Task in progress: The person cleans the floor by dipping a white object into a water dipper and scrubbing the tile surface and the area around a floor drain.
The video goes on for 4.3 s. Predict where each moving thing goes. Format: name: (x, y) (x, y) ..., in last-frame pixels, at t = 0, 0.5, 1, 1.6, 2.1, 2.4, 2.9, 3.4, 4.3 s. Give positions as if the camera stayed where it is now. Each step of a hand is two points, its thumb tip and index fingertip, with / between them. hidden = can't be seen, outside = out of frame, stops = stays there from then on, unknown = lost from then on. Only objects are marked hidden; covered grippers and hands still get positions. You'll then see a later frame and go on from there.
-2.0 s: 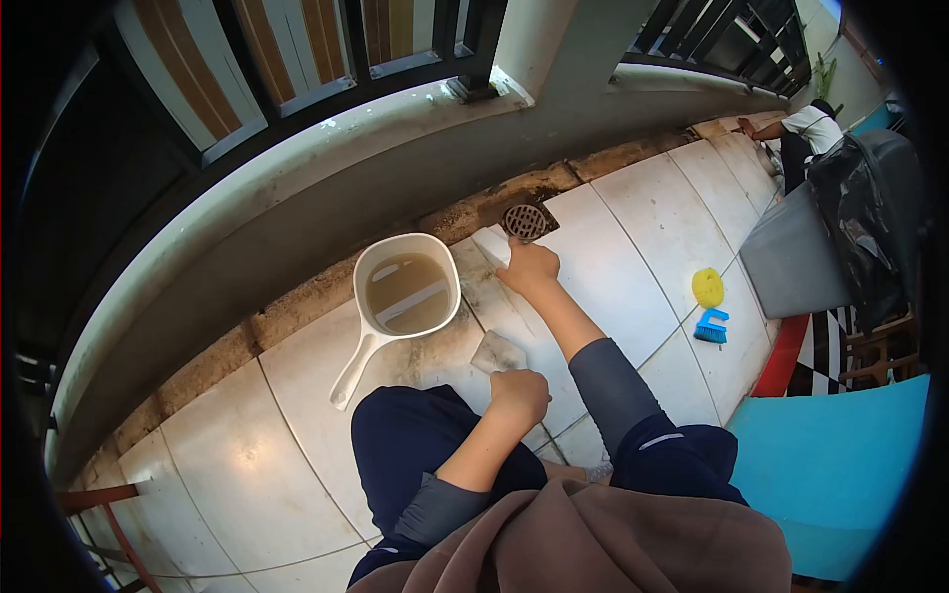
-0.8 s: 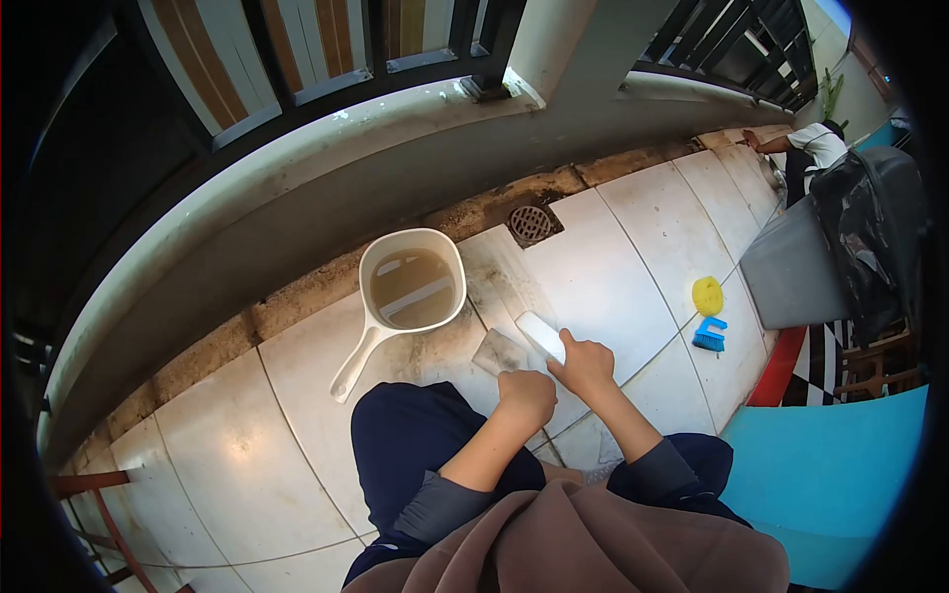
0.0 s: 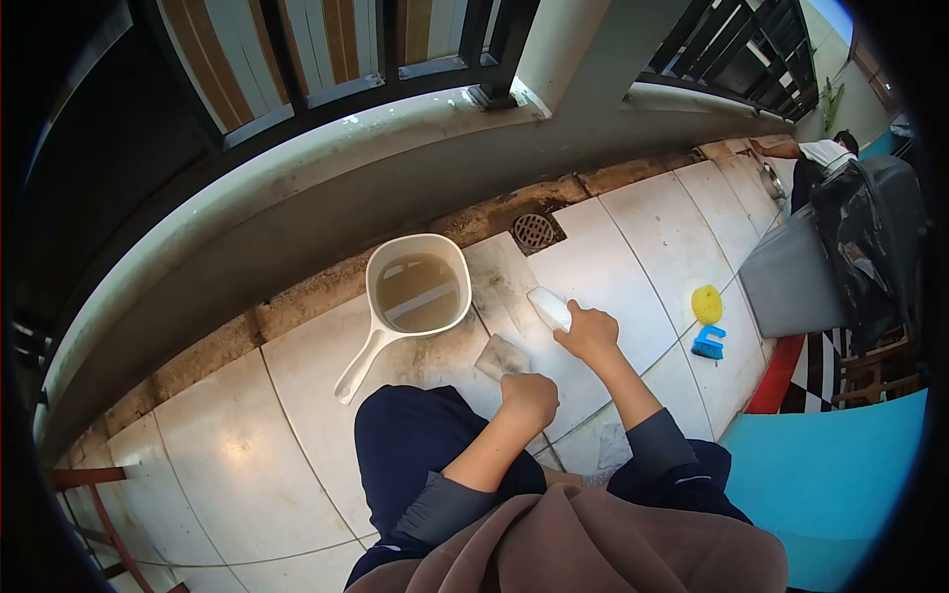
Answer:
white scrubbing block: (550, 308) (518, 247) (530, 263) (532, 258) (540, 265) (522, 244) (542, 280) (543, 283) (572, 349)
right hand: (562, 334)/(575, 310) (529, 270)/(542, 246) (540, 288)/(553, 266) (542, 283)/(554, 258) (553, 288)/(562, 261) (534, 265)/(545, 241) (553, 307)/(564, 282) (555, 306)/(567, 283) (583, 375)/(597, 348)

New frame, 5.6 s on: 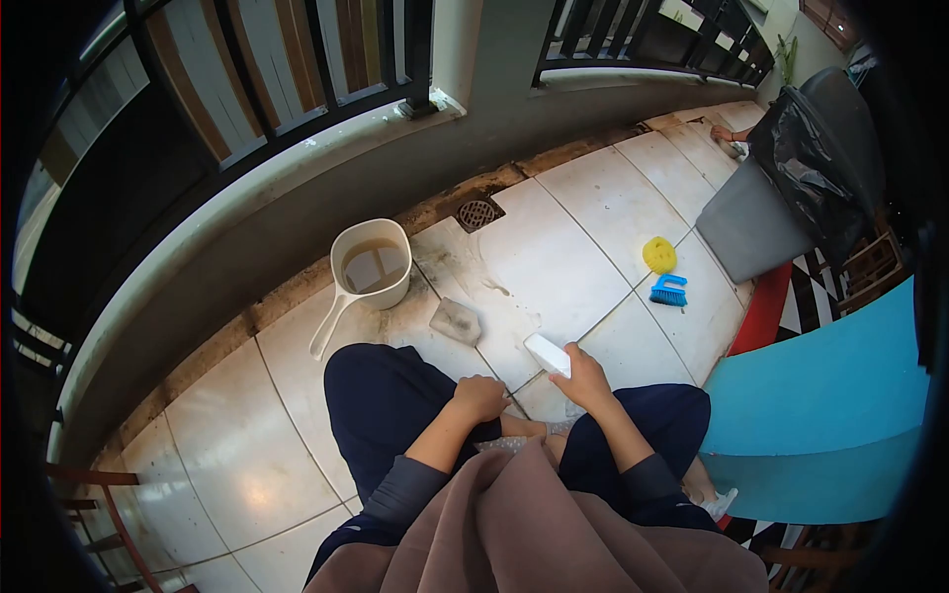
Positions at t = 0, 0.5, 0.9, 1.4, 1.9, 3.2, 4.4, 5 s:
white scrubbing block: (549, 354) (525, 321) (542, 349) (533, 323) (537, 315) (537, 340) (540, 349) (544, 334)
right hand: (553, 378)/(569, 352) (522, 343)/(544, 320) (547, 370)/(563, 353) (539, 344)/(553, 326) (541, 336)/(556, 319) (540, 361)/(554, 346) (542, 371)/(558, 358) (546, 355)/(562, 342)

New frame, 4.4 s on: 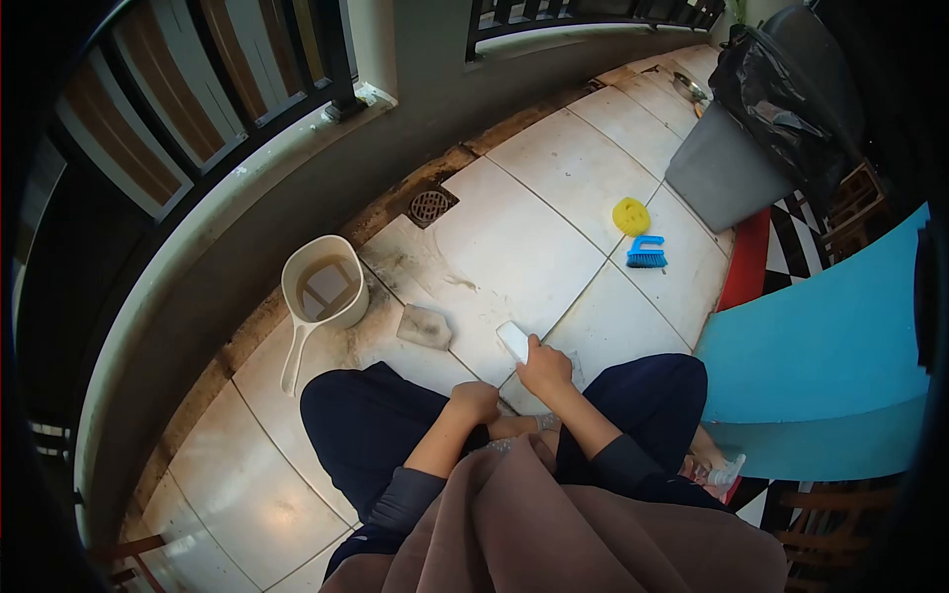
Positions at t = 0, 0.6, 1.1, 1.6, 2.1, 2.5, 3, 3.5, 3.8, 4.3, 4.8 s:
white scrubbing block: (516, 342) (518, 325) (516, 325) (525, 322) (544, 325) (547, 329) (529, 352) (540, 337) (536, 344) (521, 358) (534, 346)
right hand: (521, 364)/(536, 348) (523, 347)/(539, 330) (520, 347)/(536, 331) (530, 345)/(544, 329) (547, 348)/(563, 331) (552, 353)/(564, 333) (541, 374)/(548, 349) (545, 364)/(559, 346) (542, 366)/(557, 347) (532, 377)/(547, 359) (538, 369)/(555, 350)

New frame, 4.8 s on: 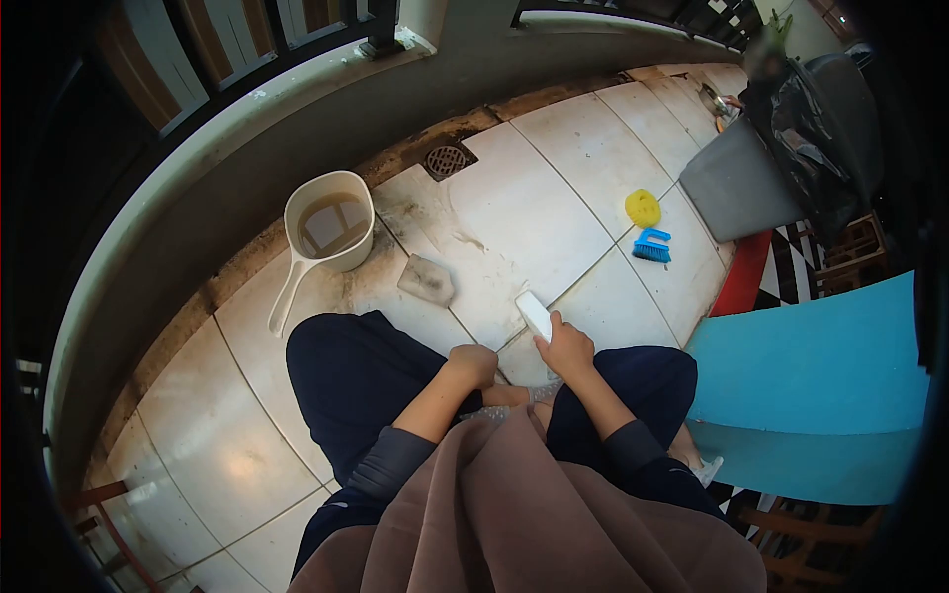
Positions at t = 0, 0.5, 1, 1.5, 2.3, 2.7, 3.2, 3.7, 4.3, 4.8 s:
white scrubbing block: (537, 316) (522, 325) (554, 300) (540, 305) (514, 324) (529, 312) (523, 286) (509, 292) (505, 296) (500, 293)
dirty gray sponge: (427, 280) (427, 280) (427, 280) (427, 280) (427, 280) (427, 280) (427, 280) (427, 280) (422, 303) (424, 320)
left hand: (489, 385)/(480, 373) (491, 383)/(481, 372) (490, 385)/(480, 373) (491, 384)/(480, 373) (490, 383)/(482, 371) (485, 379)/(483, 373) (484, 382)/(483, 375) (488, 379)/(484, 366) (469, 339)/(455, 317) (494, 361)/(478, 354)
right hand: (538, 340)/(556, 324) (527, 350)/(543, 331) (556, 323)/(572, 305) (540, 331)/(557, 312) (522, 347)/(540, 326) (536, 336)/(550, 315) (526, 311)/(542, 294) (520, 314)/(533, 294) (515, 319)/(530, 299) (510, 317)/(524, 295)

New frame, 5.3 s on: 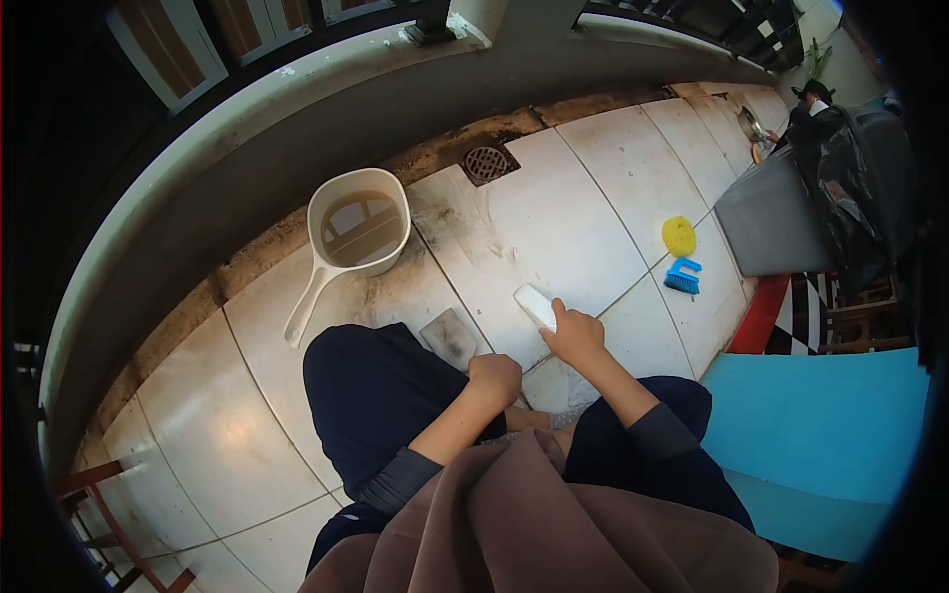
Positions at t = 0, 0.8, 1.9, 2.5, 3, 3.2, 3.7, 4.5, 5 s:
white scrubbing block: (537, 307) (525, 298) (480, 218) (473, 211) (462, 199) (402, 163) (348, 230) (402, 180) (465, 200)
right hand: (544, 333)/(560, 312) (534, 323)/(550, 302) (495, 241)/(505, 220) (486, 233)/(498, 214) (475, 204)/(484, 182) (418, 189)/(438, 160) (361, 239)/(372, 213) (399, 185)/(419, 189) (472, 218)/(490, 202)

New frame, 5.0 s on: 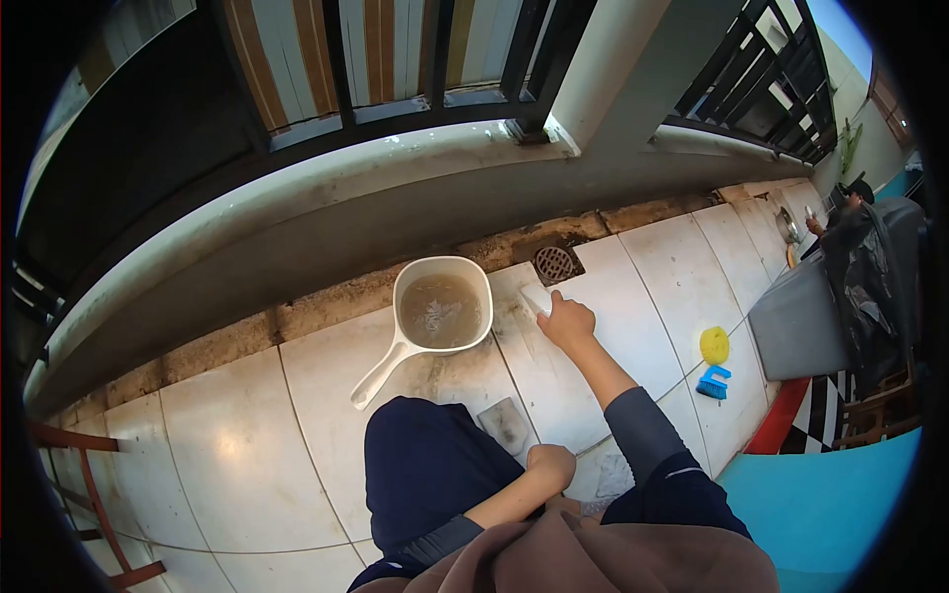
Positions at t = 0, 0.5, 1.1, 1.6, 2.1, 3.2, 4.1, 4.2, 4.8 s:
white scrubbing block: (537, 299) (547, 317) (533, 282) (538, 301) (547, 323) (559, 355) (555, 344) (547, 323) (560, 338)
right hand: (541, 318)/(558, 304) (553, 339)/(569, 324) (539, 301)/(554, 285) (543, 321)/(559, 307) (556, 351)/(571, 333) (564, 373)/(580, 359) (560, 360)/(575, 345) (553, 344)/(570, 330) (567, 353)/(578, 341)

